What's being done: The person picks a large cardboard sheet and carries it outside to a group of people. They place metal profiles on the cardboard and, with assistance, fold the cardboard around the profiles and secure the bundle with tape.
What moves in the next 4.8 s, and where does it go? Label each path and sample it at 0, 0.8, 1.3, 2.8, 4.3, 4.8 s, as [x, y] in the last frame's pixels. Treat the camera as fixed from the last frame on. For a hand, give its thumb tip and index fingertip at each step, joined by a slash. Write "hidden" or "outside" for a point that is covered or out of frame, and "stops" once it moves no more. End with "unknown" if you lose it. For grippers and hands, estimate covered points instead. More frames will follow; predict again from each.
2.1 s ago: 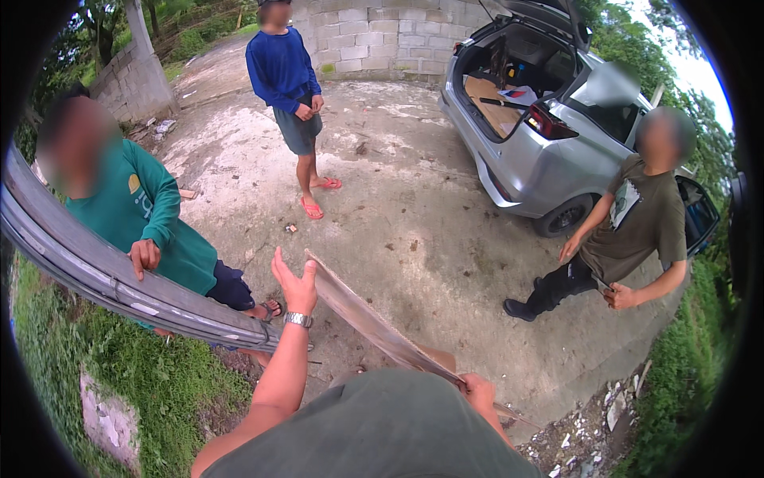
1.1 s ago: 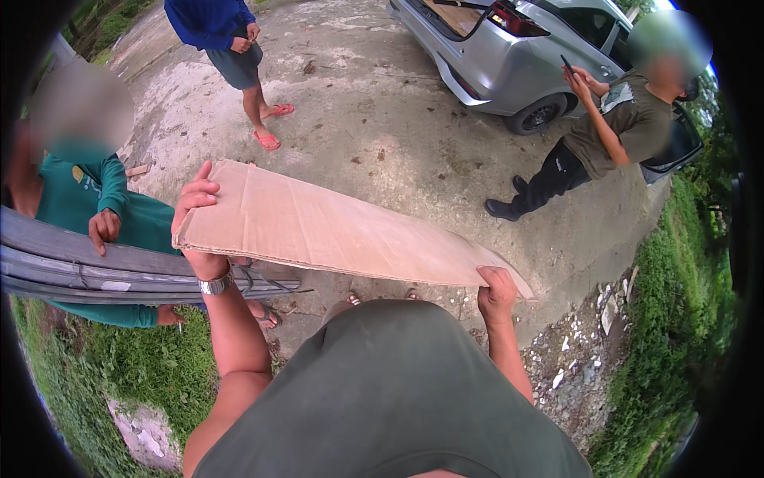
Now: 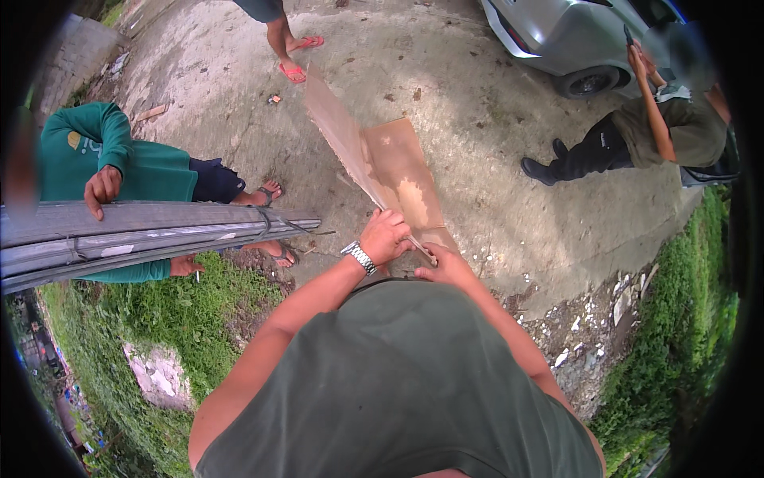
large brown cardboard sheet: [376, 173] [375, 158] [415, 108] [476, 210] [444, 197] [443, 202]
left hand: [409, 247]/[403, 237] [327, 112]/[328, 114] [358, 78]/[353, 80] [396, 174]/[411, 164] [460, 158]/[453, 163] [470, 156]/[455, 160]
right hand: [423, 268]/[425, 249] [375, 280]/[378, 245] [432, 218]/[437, 195] [493, 228]/[497, 228] [459, 173]/[468, 173] [468, 176]/[469, 180]

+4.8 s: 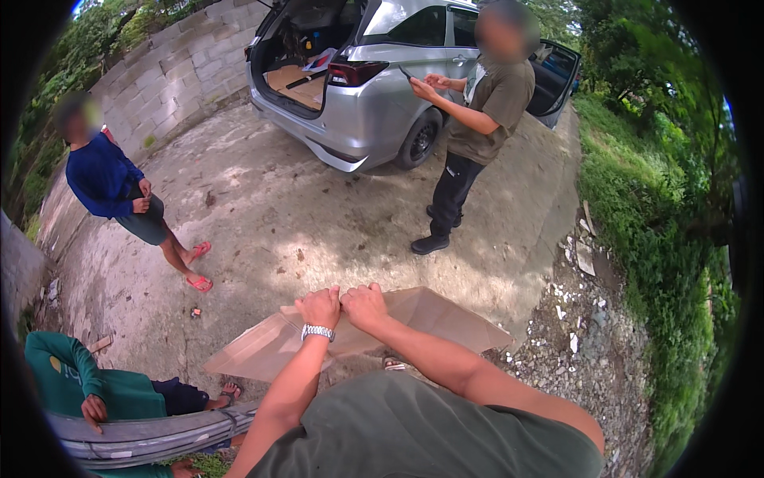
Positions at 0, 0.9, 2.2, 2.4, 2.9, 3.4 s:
large brown cardboard sheet: [340, 335] [286, 335] [286, 305] [285, 275] [308, 314] [305, 318]
smaller cardboard scrap: hidden hidden [478, 283] [510, 276] [562, 328] [587, 453]
left hand: [336, 290]/[330, 299] [340, 286]/[325, 294] [257, 161]/[243, 170] [227, 153]/[214, 159] [180, 168]/[171, 178] [185, 200]/[178, 213]
right hand: [345, 305]/[348, 306] [366, 315]/[368, 312] [493, 376]/[486, 371] [552, 385]/[555, 381] [658, 431]/[658, 430] unknown

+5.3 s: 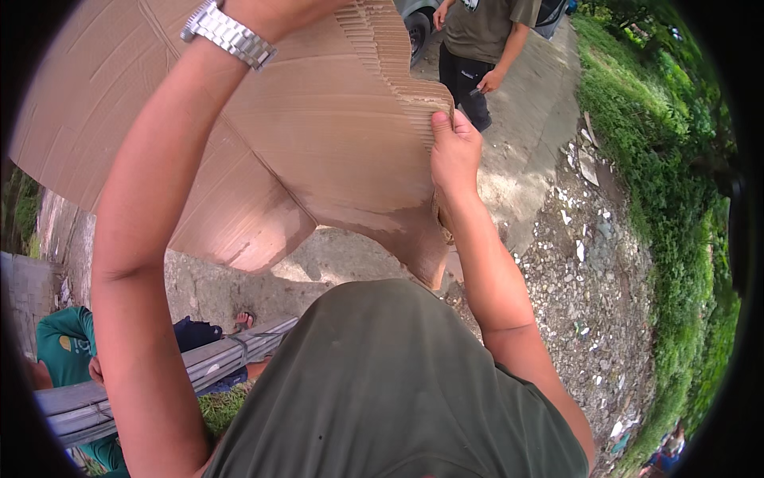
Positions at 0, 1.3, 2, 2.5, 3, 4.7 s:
large brown cardboard sheet: [281, 137] [254, 157] [256, 185] [305, 218] [254, 160] [399, 209]
smaller cardboard scrap: hidden hidden [439, 210] [524, 265] [561, 347] hidden
left hand: [384, 18]/outside [390, 136]/[371, 151] [352, 105]/[338, 123] [233, 107]/[223, 122] [193, 107]/[187, 124] unknown
right hand: [432, 109]/[420, 112] [395, 129]/[408, 150] [354, 228]/[396, 223] [654, 294]/[636, 304] [678, 342]/[670, 341] [441, 210]/[451, 203]

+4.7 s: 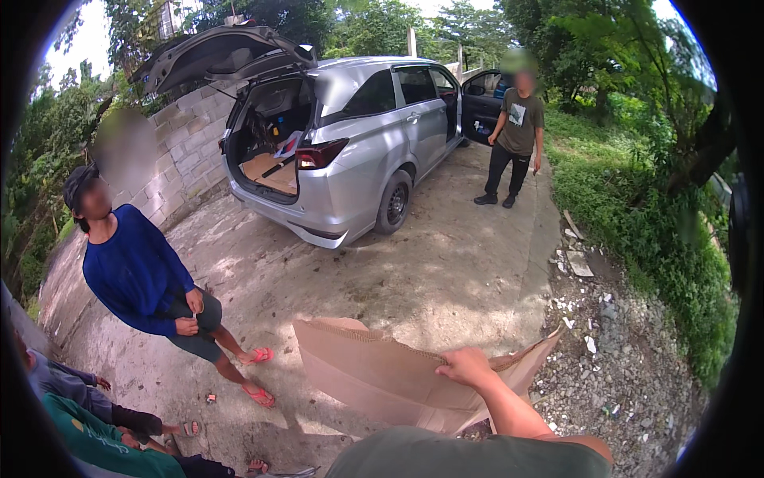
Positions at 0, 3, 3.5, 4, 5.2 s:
large brown cardboard sheet: [400, 376] [464, 372] [502, 363] [539, 306] [532, 186]
right hand: [436, 372]/[445, 363] [487, 358]/[500, 357] [527, 327]/[533, 320] [571, 280]/[571, 269] [565, 166]/[563, 160]

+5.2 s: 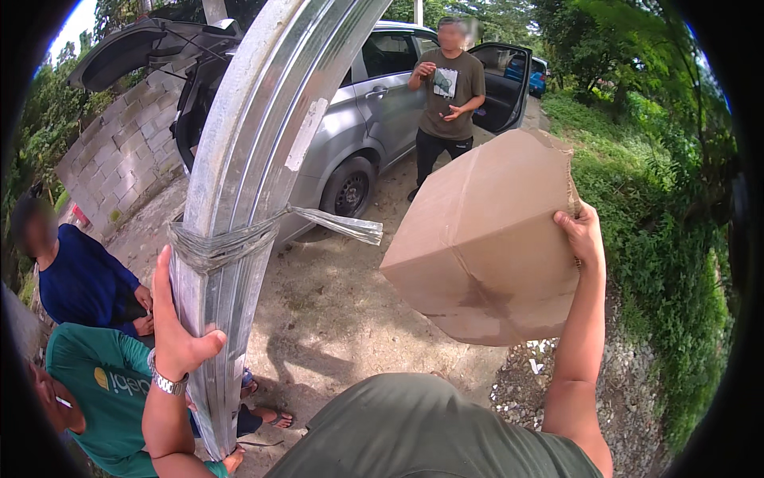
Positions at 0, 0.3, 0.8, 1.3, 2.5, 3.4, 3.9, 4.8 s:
large brown cardboard sheet: [483, 239] [509, 199] [522, 205] [461, 214] [434, 241] [497, 175] [458, 204] [454, 270]
bundle of metal profiles: [239, 203] [351, 199] [422, 204] [424, 288] [439, 283] [411, 273] [411, 300] [410, 341]
left hand: [219, 337]/[165, 246] [306, 326]/[268, 245] [371, 312]/[347, 255] [386, 361]/[375, 316] [449, 258]/[451, 236] [425, 256]/[422, 240] [422, 279]/[419, 265] [423, 310]/[420, 307]
right hand: [554, 214]/[554, 197] [569, 164]/[565, 157] [542, 149]/[541, 149] [493, 186]/[484, 187] [483, 204]/[473, 211] [521, 178]/[512, 179] [507, 209]/[500, 210] [502, 265]/[508, 271]

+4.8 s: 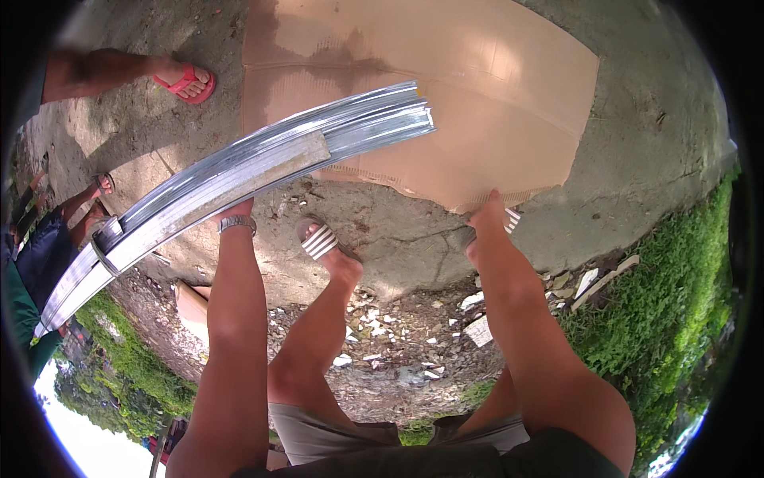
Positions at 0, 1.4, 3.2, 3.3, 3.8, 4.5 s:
large brown cardboard sheet: [424, 90] [427, 146] [400, 147] [398, 142] [398, 142] [400, 150]
bundle of metal profiles: [197, 191] [230, 129] [210, 180] stops
left hand: [199, 185]/[217, 159] [372, 153]/[360, 101] [399, 176]/[418, 119] stops
right hand: [496, 191]/[495, 205] [565, 186]/[544, 182] [473, 205]/[473, 205] [472, 206]/[472, 205] [469, 203]/[467, 203] [484, 203]/[478, 203]

